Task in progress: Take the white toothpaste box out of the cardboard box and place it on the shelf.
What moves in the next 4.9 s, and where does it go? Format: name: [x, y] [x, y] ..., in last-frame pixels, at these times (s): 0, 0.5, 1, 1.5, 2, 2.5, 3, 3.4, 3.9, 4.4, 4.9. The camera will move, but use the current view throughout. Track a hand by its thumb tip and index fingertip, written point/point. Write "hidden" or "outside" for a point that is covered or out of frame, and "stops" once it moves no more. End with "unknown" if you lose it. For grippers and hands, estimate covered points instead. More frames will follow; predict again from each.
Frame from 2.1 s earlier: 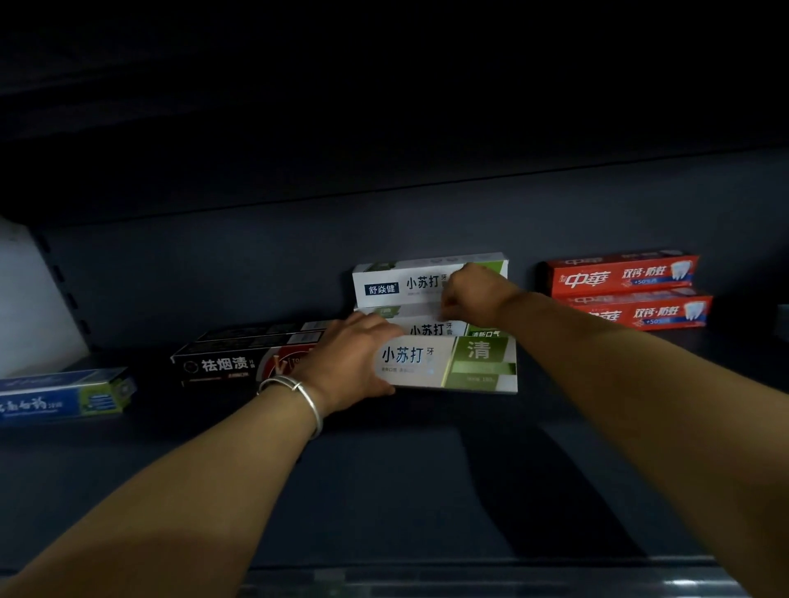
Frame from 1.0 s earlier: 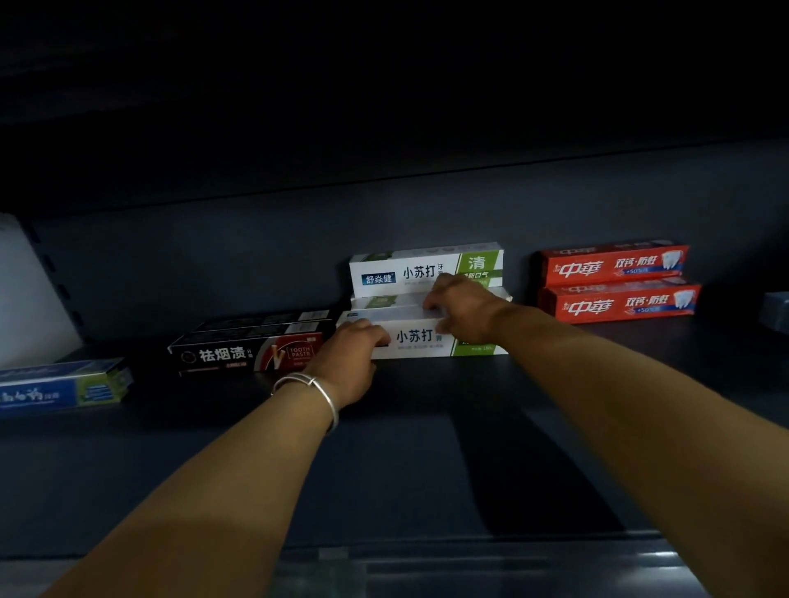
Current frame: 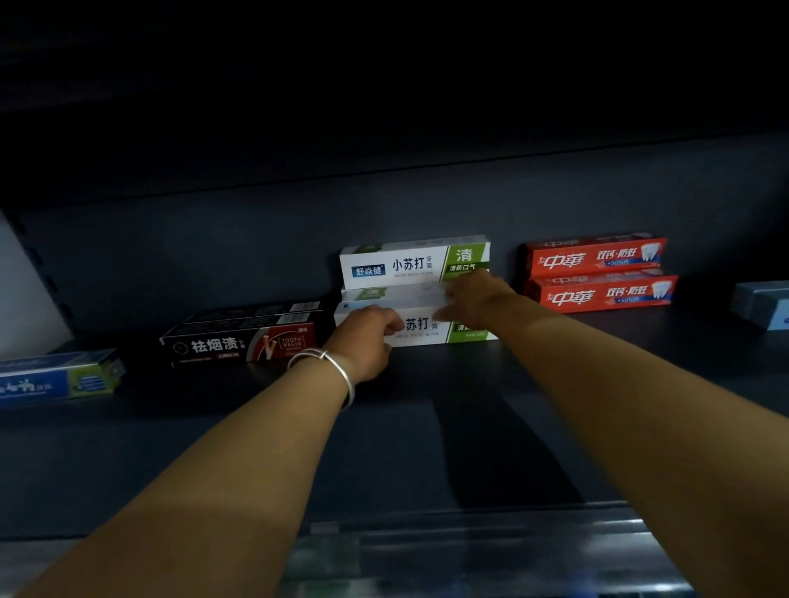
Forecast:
left hand: [385, 343]/[400, 320] [379, 347]/[396, 324] [361, 393]/[371, 361] outside outside outside outside outside outside outside outside
right hand: [430, 320]/[452, 300] [439, 319]/[453, 297] [411, 362]/[413, 328] outside/[395, 591] outside outside outside outside outside outside outside

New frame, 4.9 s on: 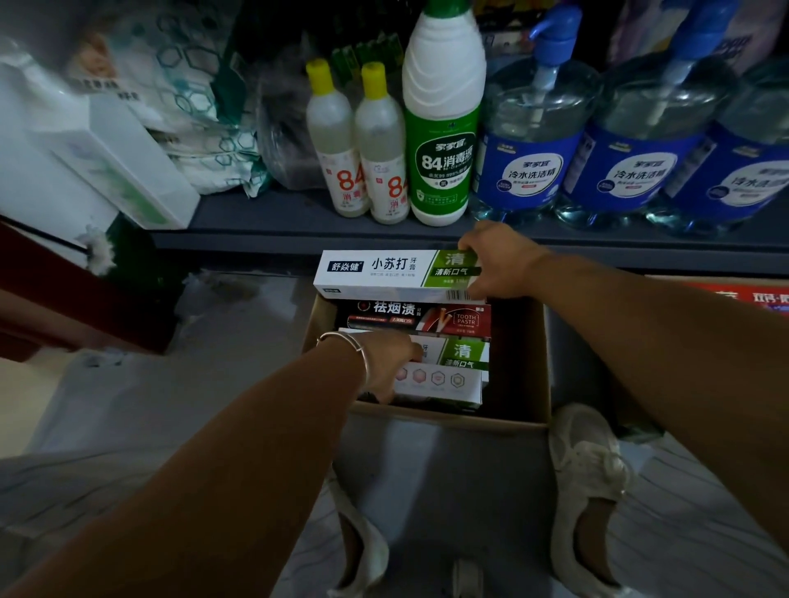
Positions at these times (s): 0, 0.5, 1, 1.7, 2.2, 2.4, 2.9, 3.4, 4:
white and green toothpaste box: [399, 274] [396, 238] outside outside outside outside outside outside outside
white and green toothpaste box: [407, 381] [415, 332] [456, 103] hidden outside outside outside outside outside
left hand: [389, 391]/[419, 356] [396, 343]/[421, 309] [407, 151]/[447, 120] outside outside outside outside outside outside
right hand: [460, 292]/[454, 245] [478, 257]/[471, 207] [615, 20]/outside outside outside outside outside outside outside

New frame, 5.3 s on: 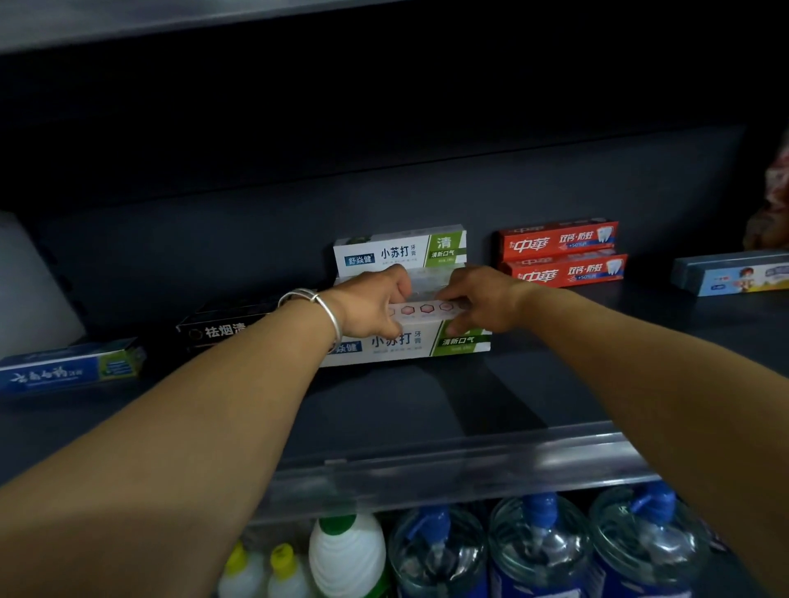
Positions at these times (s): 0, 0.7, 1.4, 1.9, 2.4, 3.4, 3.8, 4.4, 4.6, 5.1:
left hand: [401, 333]/[410, 295] [349, 355]/[362, 340] [366, 404]/[368, 378] outside/[362, 581] outside outside outside outside outside outside
right hand: [443, 328]/[430, 299] [437, 322]/[436, 289] [416, 367]/[414, 325] outside/[429, 546] outside outside outside outside stops

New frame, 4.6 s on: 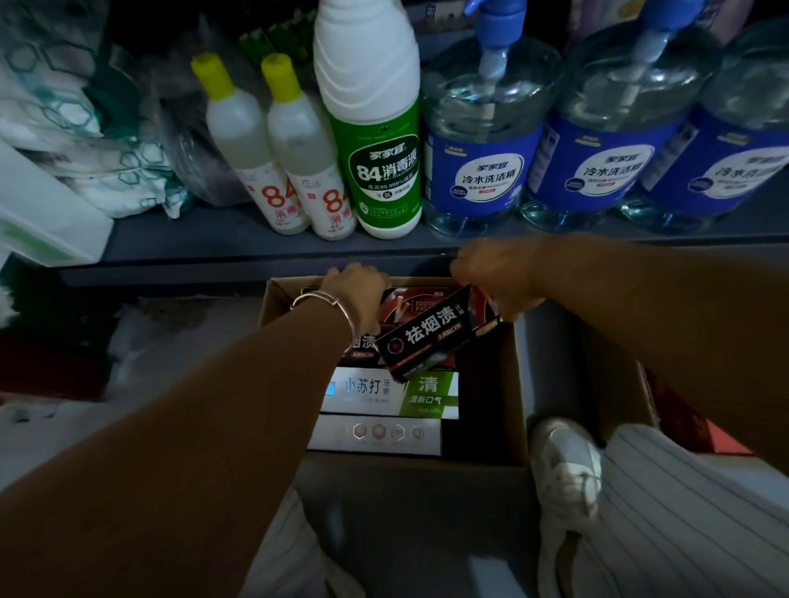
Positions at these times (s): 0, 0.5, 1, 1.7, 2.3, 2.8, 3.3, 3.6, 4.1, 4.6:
black and red toothpaste box: [441, 329] [437, 324] [441, 324] [446, 293] hidden hidden hidden hidden outside outside
black and red toothpaste box: [388, 305] [380, 306] [378, 308] [363, 260] outside hidden outside outside outside outside
left hand: [381, 324]/[391, 276] [372, 307]/[390, 273] [378, 300]/[389, 278] [369, 278]/[367, 239] outside unknown
right hand: [503, 315]/[457, 282] [498, 315]/[455, 283] [501, 316]/[458, 283] [529, 279]/[472, 237] outside unknown

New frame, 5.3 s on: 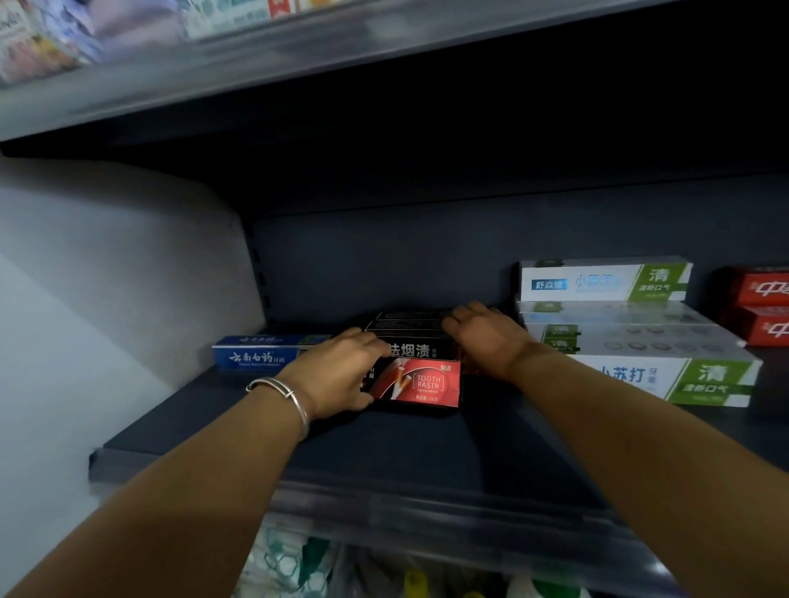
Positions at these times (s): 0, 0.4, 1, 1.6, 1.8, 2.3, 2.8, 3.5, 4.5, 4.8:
black and red toothpaste box: [381, 381] [388, 381] [402, 375] [429, 367] [431, 370] [433, 372] [429, 373] [455, 419] hidden hidden
left hand: [381, 390]/[399, 341] [390, 387]/[406, 341] [403, 386]/[414, 343] [418, 376]/[436, 334] [402, 373]/[421, 347] [399, 390]/[411, 375] [402, 394]/[407, 382] [506, 529]/[481, 451] outside outside
right hand: [460, 353]/[441, 319] [465, 335]/[454, 319] [439, 331]/[445, 341] [456, 356]/[450, 340] [460, 360]/[455, 345] [465, 358]/[460, 338] [471, 359]/[468, 341] [525, 525]/[528, 420] outside outside

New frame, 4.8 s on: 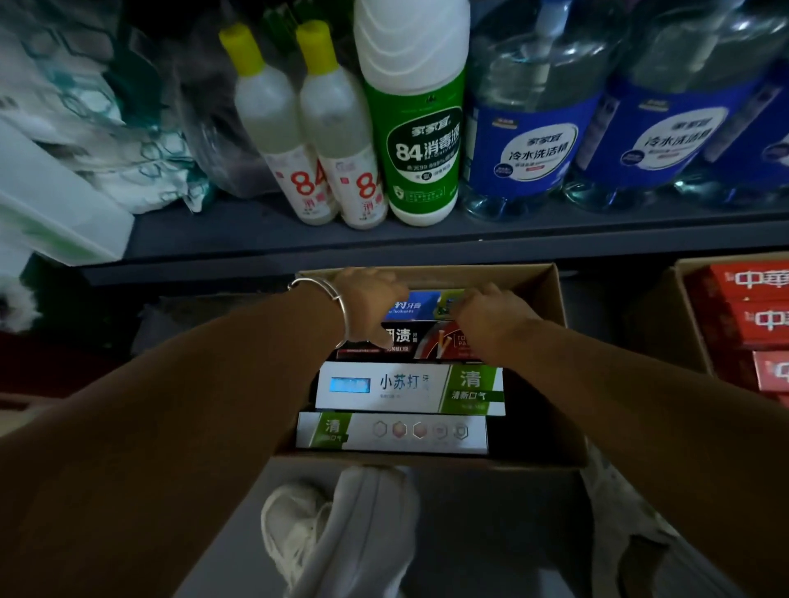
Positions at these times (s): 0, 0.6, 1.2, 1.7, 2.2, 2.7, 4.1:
black and red toothpaste box: [407, 340] [407, 340] [407, 340] [416, 322] [432, 305] [406, 317] [374, 112]
white and green toothpaste box: [409, 387] [409, 387] [409, 387] [409, 387] [409, 387] [415, 391] [374, 287]
left hand: [397, 337]/[412, 287] [404, 334]/[418, 289] [412, 340]/[425, 296] [410, 334]/[425, 286] [407, 373]/[426, 329] [395, 409]/[417, 358] [304, 328]/[340, 236]
right hand: [468, 336]/[455, 306] [461, 335]/[454, 307] [468, 345]/[458, 303] [480, 345]/[472, 311] [500, 332]/[496, 286] [472, 340]/[469, 302] [554, 180]/[551, 124]

